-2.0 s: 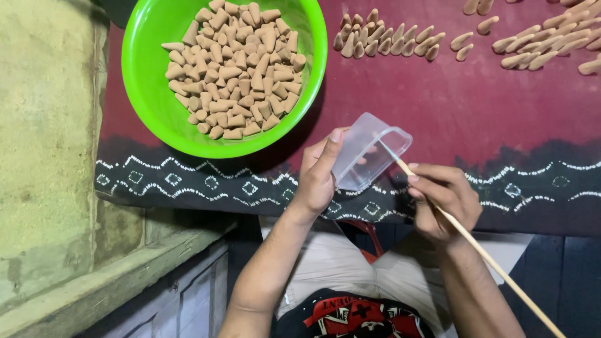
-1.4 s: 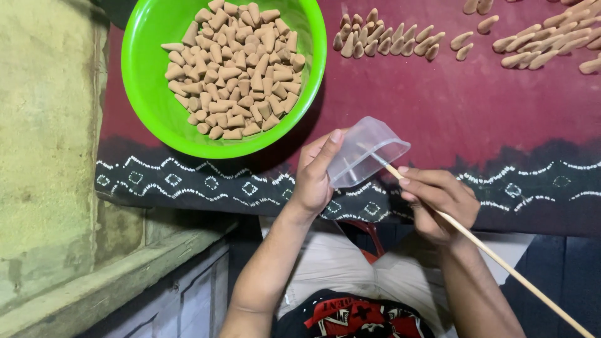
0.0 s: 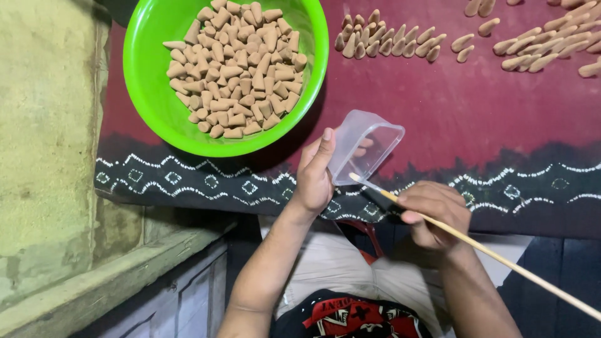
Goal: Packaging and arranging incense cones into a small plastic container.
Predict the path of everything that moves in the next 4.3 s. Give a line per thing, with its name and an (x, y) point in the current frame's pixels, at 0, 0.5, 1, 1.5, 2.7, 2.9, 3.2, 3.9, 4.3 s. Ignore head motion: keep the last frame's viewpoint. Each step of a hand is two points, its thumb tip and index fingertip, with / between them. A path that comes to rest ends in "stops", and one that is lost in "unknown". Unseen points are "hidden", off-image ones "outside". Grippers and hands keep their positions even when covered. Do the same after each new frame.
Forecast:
small clear plastic container: (364, 147) (364, 149) (373, 153) (380, 153) (390, 167) (429, 173) (492, 171) (577, 158) (592, 154)
long wooden paintbrush: (475, 245) (478, 249) (468, 244) (472, 247) (481, 250) (521, 266) outside outside outside
left hand: (328, 130)/(354, 122) (327, 127)/(359, 122) (345, 127)/(375, 145) (349, 124)/(373, 156) (373, 133)/(393, 163) (417, 137)/(433, 171) (484, 131)/(497, 160) (590, 112)/(581, 152) outside/(596, 149)
right hand: (403, 216)/(399, 201) (393, 205)/(386, 190) (384, 201)/(373, 189) (401, 194)/(391, 183) (418, 191)/(413, 179) (450, 192)/(447, 184) (560, 196)/(550, 187) outside outside

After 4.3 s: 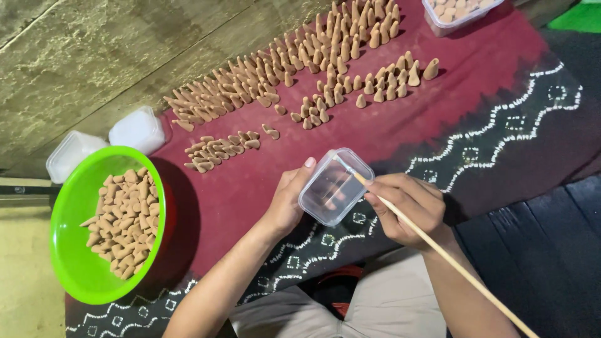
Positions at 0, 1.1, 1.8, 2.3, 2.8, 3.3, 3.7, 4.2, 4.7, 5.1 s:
small clear plastic container: (336, 187) (350, 173) (354, 178) (353, 178) (351, 176) (350, 175) (351, 175) (351, 175) (351, 172) (354, 178)
long wooden paintbrush: (436, 247) (406, 244) (432, 255) (429, 254) (432, 257) (441, 247) (451, 257) (437, 248) (438, 246) (454, 258)
left hand: (319, 154)/(344, 179) (338, 145)/(355, 172) (346, 146)/(358, 180) (343, 144)/(357, 175) (342, 143)/(355, 174) (340, 146)/(354, 176) (336, 144)/(355, 169) (336, 145)/(361, 157) (333, 148)/(358, 156) (338, 154)/(355, 168)
right hand: (366, 192)/(366, 192) (358, 200)/(361, 201) (353, 212)/(356, 211) (357, 219)/(358, 213) (352, 213)/(353, 208) (363, 198)/(362, 192) (359, 203)/(357, 201) (372, 204)/(370, 198) (360, 191)/(359, 189) (351, 218)/(351, 210)

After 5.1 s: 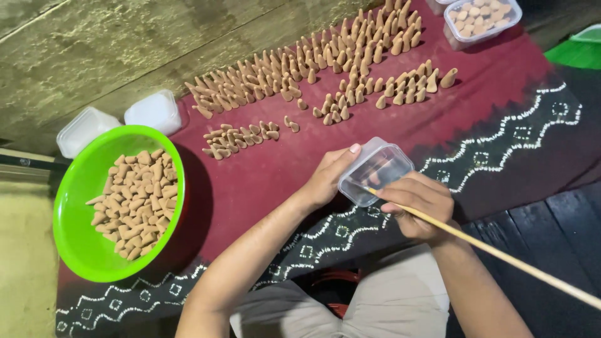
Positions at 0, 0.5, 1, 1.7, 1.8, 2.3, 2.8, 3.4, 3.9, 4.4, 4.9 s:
small clear plastic container: (376, 171) (291, 202) (264, 199) (267, 192) (268, 193) (259, 206) (267, 204) (259, 200) (262, 196) (260, 199) (258, 201)
long wooden paintbrush: (475, 243) (396, 273) (356, 256) (338, 275) (333, 270) (345, 242) (341, 272) (347, 275) (336, 272) (339, 258) (331, 286)
left hand: (363, 147)/(377, 162) (274, 178)/(292, 197) (247, 186)/(272, 184) (245, 175)/(275, 168) (247, 176)/(275, 170) (245, 189)/(262, 211) (254, 188)/(278, 181) (245, 184)/(274, 182) (242, 177)/(267, 162) (243, 179)/(271, 171) (238, 182)/(269, 175)
right hand: (377, 205)/(375, 198) (301, 238)/(295, 230) (296, 227)/(293, 222) (281, 224)/(281, 219) (279, 221)/(279, 216) (288, 228)/(288, 221) (286, 231)/(289, 221) (293, 223)/(293, 217) (288, 216)/(291, 210) (288, 232)/(290, 226) (273, 232)/(278, 225)

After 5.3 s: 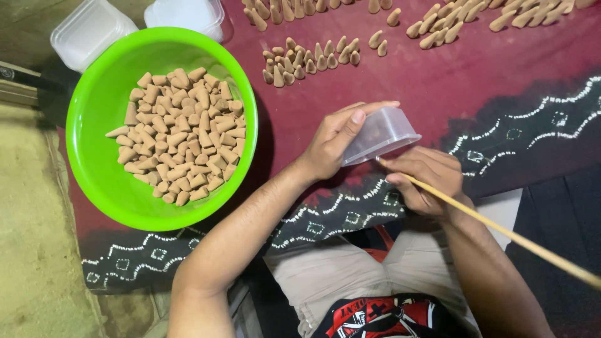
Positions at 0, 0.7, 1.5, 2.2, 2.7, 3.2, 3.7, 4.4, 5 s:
small clear plastic container: (380, 135) (376, 134) (374, 132) (375, 134) (374, 132) (371, 130) (379, 138) (368, 143) (352, 122)
long wooden paintbrush: (488, 223) (476, 186) (480, 202) (476, 189) (476, 186) (480, 190) (484, 195) (476, 209) (440, 208)
left hand: (361, 110)/(395, 101) (358, 108)/(392, 101) (357, 104)/(391, 99) (358, 106)/(392, 102) (356, 103)/(390, 95) (343, 107)/(379, 77) (356, 113)/(380, 79) (364, 179)/(375, 83) (358, 156)/(369, 92)
right hand: (386, 177)/(385, 167) (396, 173)/(387, 168) (384, 165)/(377, 158) (394, 172)/(386, 167) (391, 160)/(388, 153) (410, 169)/(402, 159) (394, 167)/(389, 162) (395, 172)/(396, 162) (395, 161)/(389, 148)

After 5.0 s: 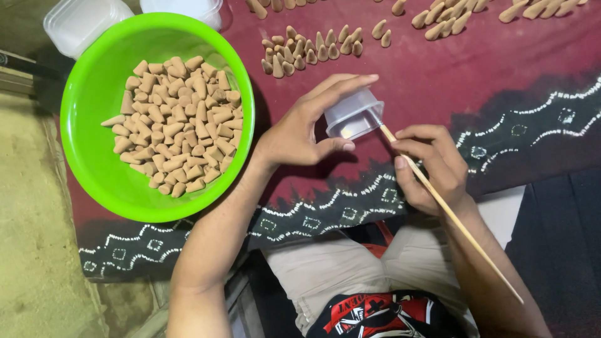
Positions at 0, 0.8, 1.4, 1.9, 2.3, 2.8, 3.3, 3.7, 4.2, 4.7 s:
long wooden paintbrush: (443, 205) (415, 205) (458, 185) (471, 172) (467, 186) (450, 211) (426, 218) (445, 230) (467, 222) (445, 202)
left hand: (360, 149)/(373, 82) (341, 115)/(368, 80) stops
right hand: (398, 156)/(392, 142) (391, 166)/(392, 159) (396, 134)/(399, 164) (415, 123)/(426, 158) (405, 145)/(419, 174) (394, 157)/(399, 177) (396, 162)/(408, 188) (406, 171)/(403, 192) (419, 176)/(405, 192) (409, 149)/(400, 166)

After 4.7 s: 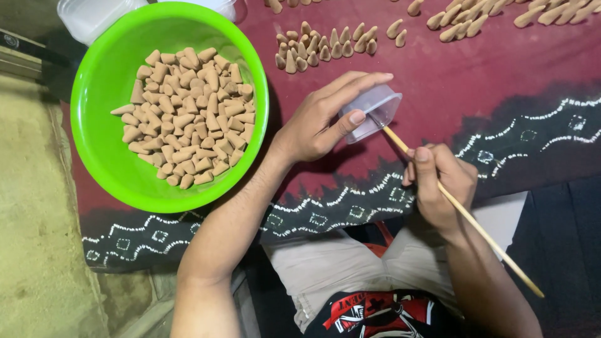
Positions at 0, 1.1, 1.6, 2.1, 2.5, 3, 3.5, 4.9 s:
long wooden paintbrush: (454, 203) (478, 197) (451, 208) (487, 223) (449, 215) (446, 208) (462, 217) (461, 197)
right hand: (422, 149)/(410, 166) (418, 144)/(413, 185) (400, 143)/(396, 177) (440, 152)/(431, 182) (412, 150)/(409, 178) (413, 156)/(405, 162) (432, 163)/(417, 166) (398, 135)/(407, 160)

